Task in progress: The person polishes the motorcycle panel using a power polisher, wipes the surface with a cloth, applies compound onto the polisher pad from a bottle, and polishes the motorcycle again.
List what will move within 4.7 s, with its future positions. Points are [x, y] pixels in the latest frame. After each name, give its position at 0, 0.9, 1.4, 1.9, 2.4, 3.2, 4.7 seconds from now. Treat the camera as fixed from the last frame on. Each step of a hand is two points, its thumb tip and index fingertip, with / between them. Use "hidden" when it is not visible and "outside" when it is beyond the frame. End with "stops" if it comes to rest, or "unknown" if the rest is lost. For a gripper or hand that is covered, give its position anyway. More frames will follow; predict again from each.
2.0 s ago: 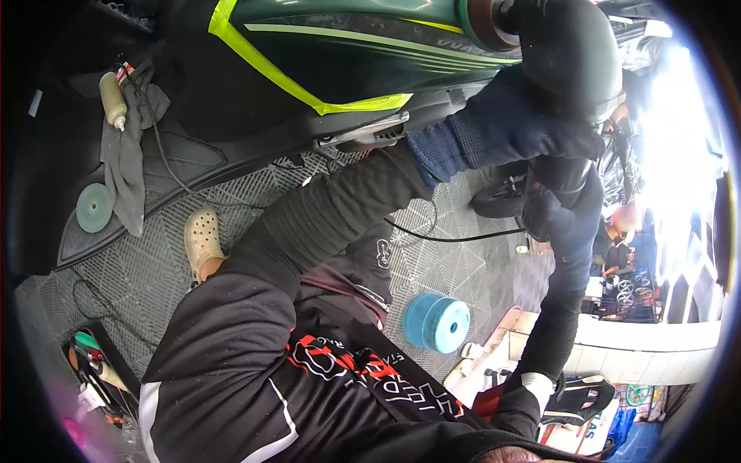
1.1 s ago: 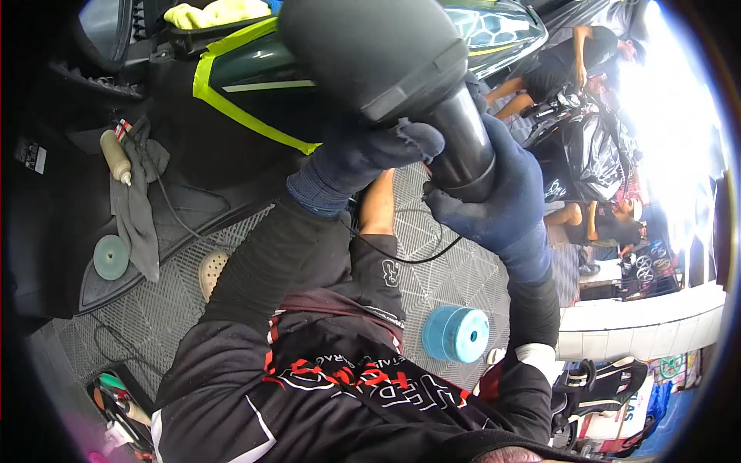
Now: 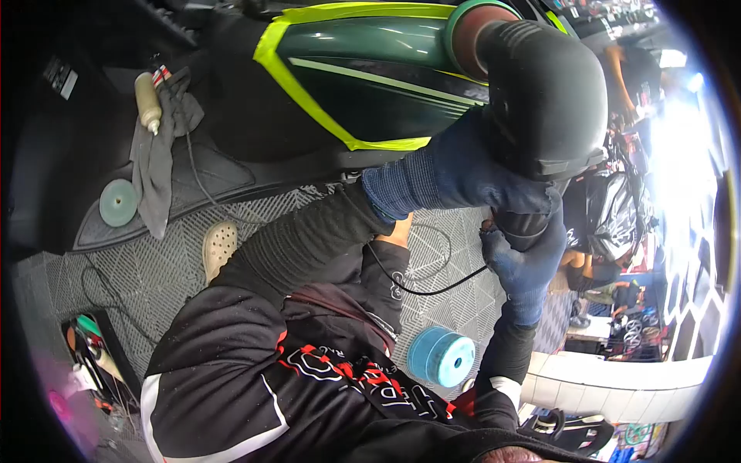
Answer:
black power polisher with green pad: [538, 156] [466, 136] [572, 156] [504, 151] [348, 137] [603, 198] [556, 160]
left hand: [543, 214]/[557, 142] [465, 176]/[480, 119] [592, 193]/[593, 167] [511, 200]/[520, 136] [350, 181]/[369, 82] [616, 173]/[611, 145] [550, 158]/[558, 130]
right hand: [490, 223]/[522, 188] [443, 206]/[490, 149] [523, 208]/[539, 184] [459, 219]/[494, 176] [363, 223]/[422, 130] [594, 225]/[593, 184] [544, 253]/[573, 185]

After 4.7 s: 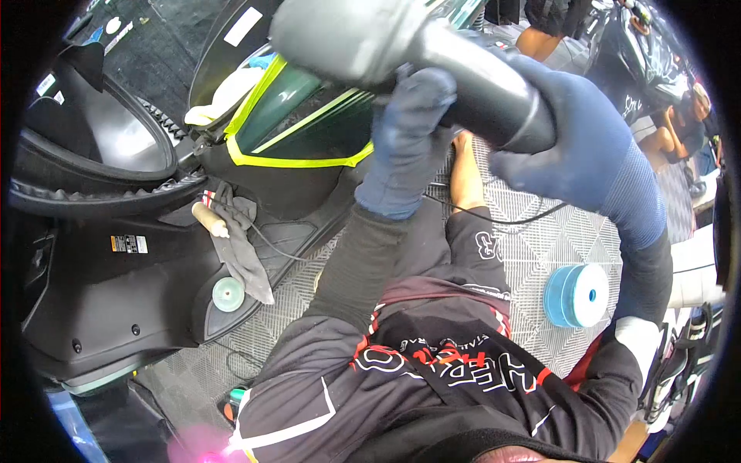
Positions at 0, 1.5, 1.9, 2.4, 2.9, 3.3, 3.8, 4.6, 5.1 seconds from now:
black power polisher with green pad: [434, 64] [334, 180] [486, 54] [535, 43] [399, 78] [305, 173] [329, 165] [499, 64] [293, 191]
left hand: [397, 80]/[434, 31] [324, 225]/[353, 110] [500, 86]/[490, 42] [546, 14]/outside [423, 115]/[408, 49] [271, 217]/[316, 105] [306, 220]/[345, 93] [505, 100]/[510, 55] [258, 241]/[316, 121]
right hand: [508, 152]/[486, 63] [402, 244]/[408, 155] [524, 156]/[519, 97] [542, 105]/[537, 73] [454, 182]/[448, 84] [386, 234]/[360, 135] [421, 233]/[417, 133] [518, 164]/[514, 109] [368, 258]/[364, 163]

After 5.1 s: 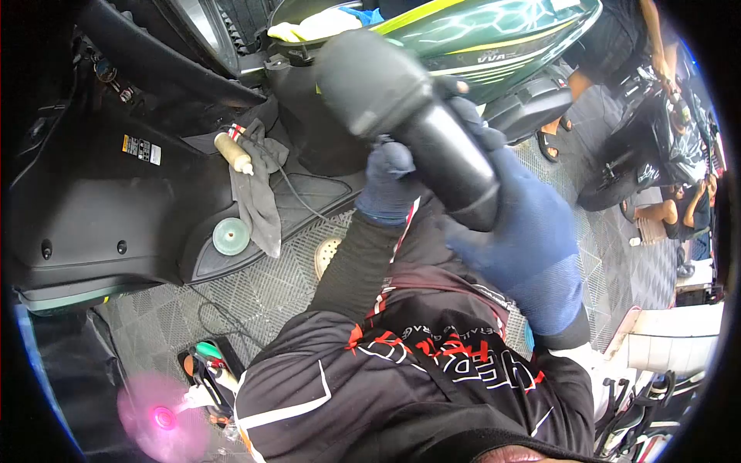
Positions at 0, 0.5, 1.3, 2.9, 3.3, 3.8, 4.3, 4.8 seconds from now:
black power polisher with green pad: [419, 127] [509, 89] [575, 103] [611, 85] [486, 107] [439, 122] [626, 74] [506, 78]
left hand: [391, 156]/[459, 77] [503, 99]/[528, 47] [580, 106]/[584, 93] [617, 89]/[613, 68] [482, 138]/[509, 68] [407, 156]/[474, 66] [630, 46]/[626, 48] [515, 103]/[514, 70]
right hand: [460, 217]/[485, 131] [548, 190]/[559, 106] [570, 178]/[576, 131] [608, 143]/[600, 116] [505, 196]/[529, 123] [487, 213]/[508, 120] [631, 110]/[627, 99] [527, 178]/[539, 110]

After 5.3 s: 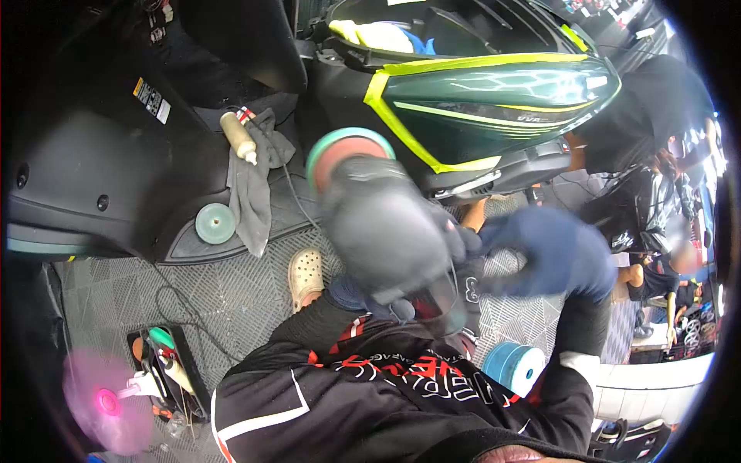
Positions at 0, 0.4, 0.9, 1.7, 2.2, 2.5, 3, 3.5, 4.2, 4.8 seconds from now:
black power polisher with green pad: [394, 241] [459, 304] [456, 316] [448, 312] [450, 308] [448, 310] [453, 307] [454, 303] [417, 331] [448, 305]
yellow microfiber cloth: [373, 35] [373, 35] [619, 16] [591, 74] [599, 84] [490, 124] [599, 65] [601, 108] [446, 125] [517, 81]
left hand: [418, 294]/[443, 225] [474, 328]/[473, 276] [461, 331]/[458, 302] [464, 324]/[455, 301] [467, 321]/[456, 298] [465, 321]/[456, 299] [467, 319]/[456, 299] [466, 314]/[455, 297] [460, 321]/[458, 304] [466, 312]/[452, 292]
right hand: [492, 278]/[469, 219] [404, 10]/outside unknown

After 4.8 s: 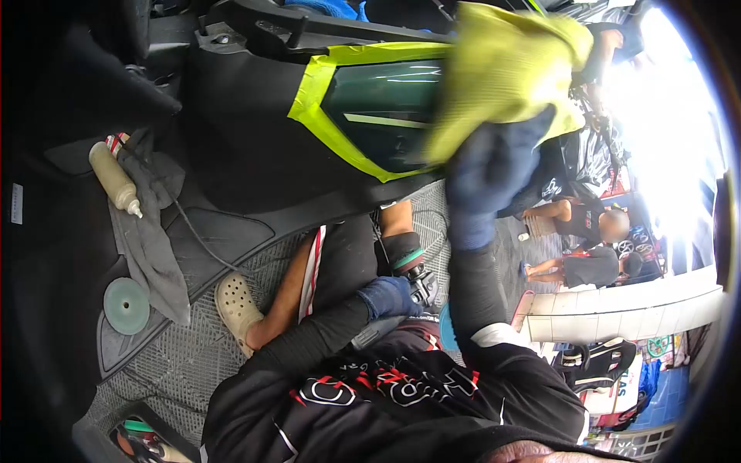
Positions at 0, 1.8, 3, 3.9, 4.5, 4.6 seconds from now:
black power polisher with green pad: [399, 303] hidden [604, 194] [623, 134] stops
yellow microfiber cloth: [507, 75] hidden [379, 5] stops

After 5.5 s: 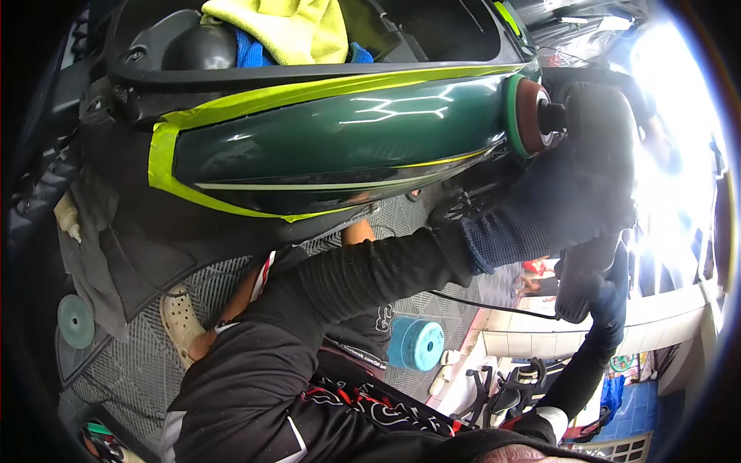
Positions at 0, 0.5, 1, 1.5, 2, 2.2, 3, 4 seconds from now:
black power polisher with green pad: [596, 185] [576, 190] [472, 239] [474, 259] [594, 192] [586, 209] [484, 347] [539, 299]
left hand: [633, 191]/[627, 139] [589, 251]/[614, 189] [467, 390]/[518, 276] [500, 402]/[535, 179] [594, 193]/[605, 193] [588, 176]/[601, 175] [516, 389]/[532, 254] [609, 284]/[556, 213]
right hand: [585, 268]/[600, 227] [553, 318]/[567, 258] [496, 363]/[547, 268] [495, 364]/[538, 262] [573, 263]/[575, 222] [571, 249]/[568, 218] [466, 397]/[405, 388] [524, 349]/[488, 345]

